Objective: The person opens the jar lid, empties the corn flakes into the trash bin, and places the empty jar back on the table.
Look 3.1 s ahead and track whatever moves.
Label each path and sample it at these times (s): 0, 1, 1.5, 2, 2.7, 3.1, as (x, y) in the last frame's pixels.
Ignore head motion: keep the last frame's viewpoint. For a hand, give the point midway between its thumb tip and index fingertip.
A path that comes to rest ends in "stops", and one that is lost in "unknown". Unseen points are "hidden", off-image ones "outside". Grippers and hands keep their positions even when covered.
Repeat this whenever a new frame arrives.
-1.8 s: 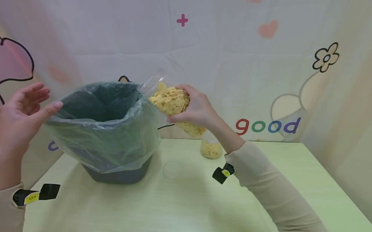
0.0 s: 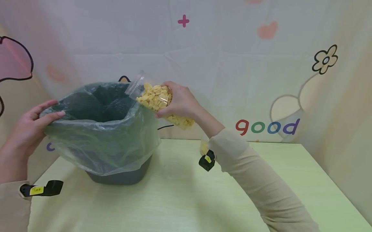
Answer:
clear plastic jar: (162, 101) (160, 94) (156, 90) (155, 89) (152, 89) (149, 88)
right hand: (162, 102) (159, 95) (158, 93) (157, 92) (152, 91) (151, 91)

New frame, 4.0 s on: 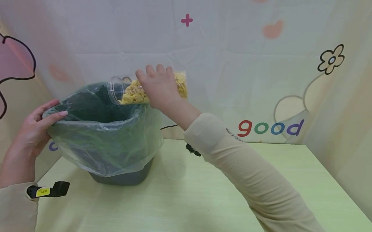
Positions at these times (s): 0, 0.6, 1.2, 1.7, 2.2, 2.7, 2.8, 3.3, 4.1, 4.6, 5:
clear plastic jar: (148, 88) (146, 88) (146, 88) (145, 87) (143, 88) (142, 89) stops
right hand: (151, 89) (149, 85) (149, 85) (145, 83) (143, 83) (142, 84) (141, 83) (141, 83) (139, 82) stops

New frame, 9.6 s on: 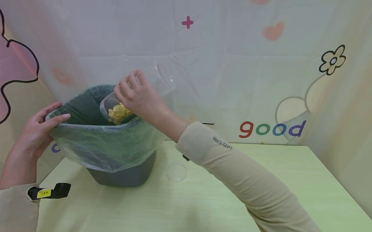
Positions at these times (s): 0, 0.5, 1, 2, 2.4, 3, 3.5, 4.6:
clear plastic jar: (138, 92) (139, 92) (137, 90) (137, 88) (137, 89) (137, 89) (144, 83) (138, 83)
right hand: (132, 89) (135, 88) (133, 87) (133, 85) (130, 90) (131, 91) (139, 80) (134, 81)

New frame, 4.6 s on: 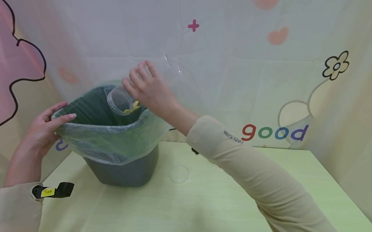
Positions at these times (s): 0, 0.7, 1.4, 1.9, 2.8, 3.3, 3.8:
clear plastic jar: (145, 84) (139, 86) (140, 86) (145, 84) (151, 85) (156, 86) (166, 87)
right hand: (141, 82) (134, 86) (133, 81) (140, 82) (148, 82) (156, 84) (167, 84)

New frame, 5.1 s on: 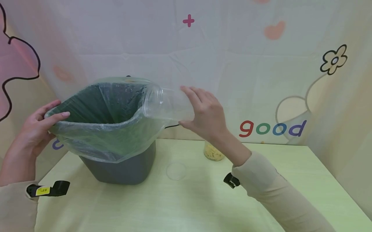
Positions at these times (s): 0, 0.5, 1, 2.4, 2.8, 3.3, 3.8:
clear plastic jar: (182, 106) (187, 112) (199, 123) (204, 150) (202, 152) (199, 152) (194, 153)
right hand: (184, 105) (191, 114) (198, 126) (203, 146) (202, 148) (198, 149) (194, 152)

